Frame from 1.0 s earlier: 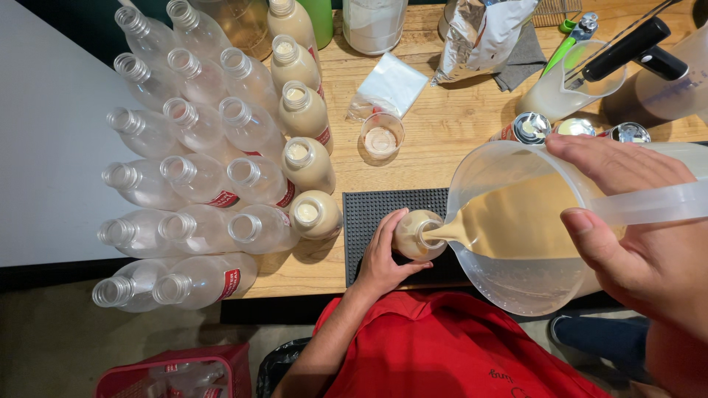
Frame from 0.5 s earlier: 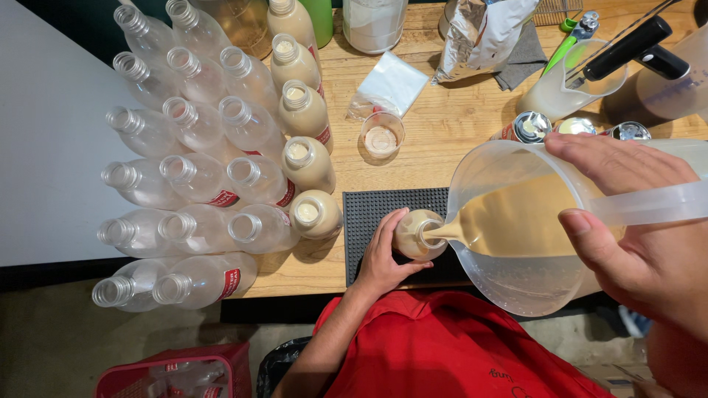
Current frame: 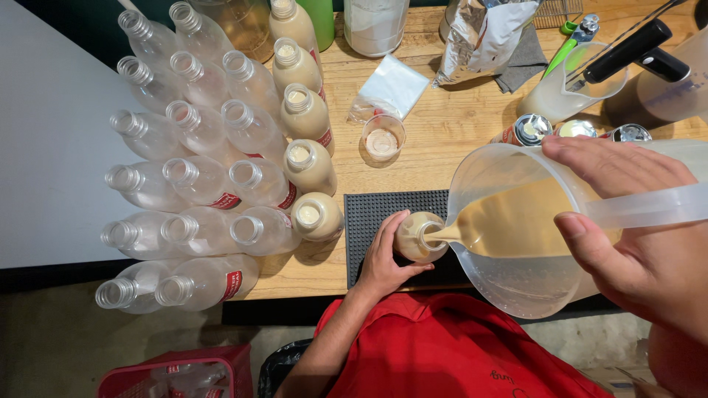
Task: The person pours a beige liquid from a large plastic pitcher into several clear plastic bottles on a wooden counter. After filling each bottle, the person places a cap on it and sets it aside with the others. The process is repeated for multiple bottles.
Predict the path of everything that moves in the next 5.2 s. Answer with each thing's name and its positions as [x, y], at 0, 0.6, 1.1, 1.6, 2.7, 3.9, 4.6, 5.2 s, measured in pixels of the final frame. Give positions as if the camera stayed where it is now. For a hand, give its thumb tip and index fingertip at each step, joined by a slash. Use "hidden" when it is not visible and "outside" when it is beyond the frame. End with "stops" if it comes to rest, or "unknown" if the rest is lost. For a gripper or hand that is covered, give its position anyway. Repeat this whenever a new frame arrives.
large translucent plastic pitcher: [555, 226] [560, 225] [561, 225] [565, 223] [573, 215] [589, 200] [564, 218] [533, 221]
right hand: [563, 221]/[547, 155] [551, 222]/[542, 154] [546, 224]/[538, 156] [537, 226]/[529, 154] [515, 235]/[513, 160] [460, 256]/[461, 171] [524, 205]/[512, 149] [626, 217]/[568, 181]

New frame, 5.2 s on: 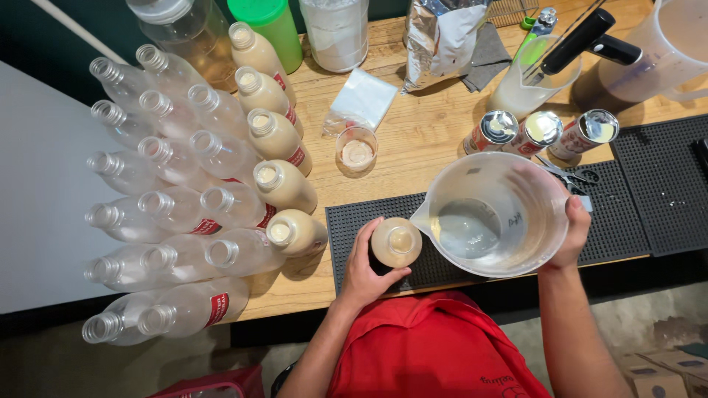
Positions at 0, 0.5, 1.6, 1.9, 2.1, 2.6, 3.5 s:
plastic bottle of beige drink: [395, 242] [400, 241] [381, 239] [350, 209] [325, 182] [307, 163] [347, 152]
left hand: [411, 275]/[380, 227] [415, 270]/[390, 222] [410, 263]/[382, 220] [381, 226]/[344, 189] [355, 202]/[309, 175] [367, 210]/[315, 183] [468, 255]/[442, 196]
right hand: [576, 203]/[523, 174] [586, 227]/[540, 184] [390, 255]/[390, 227] [363, 222]/[365, 196] [341, 195]/[341, 168] [324, 176]/[323, 150] [490, 140]/[494, 104]

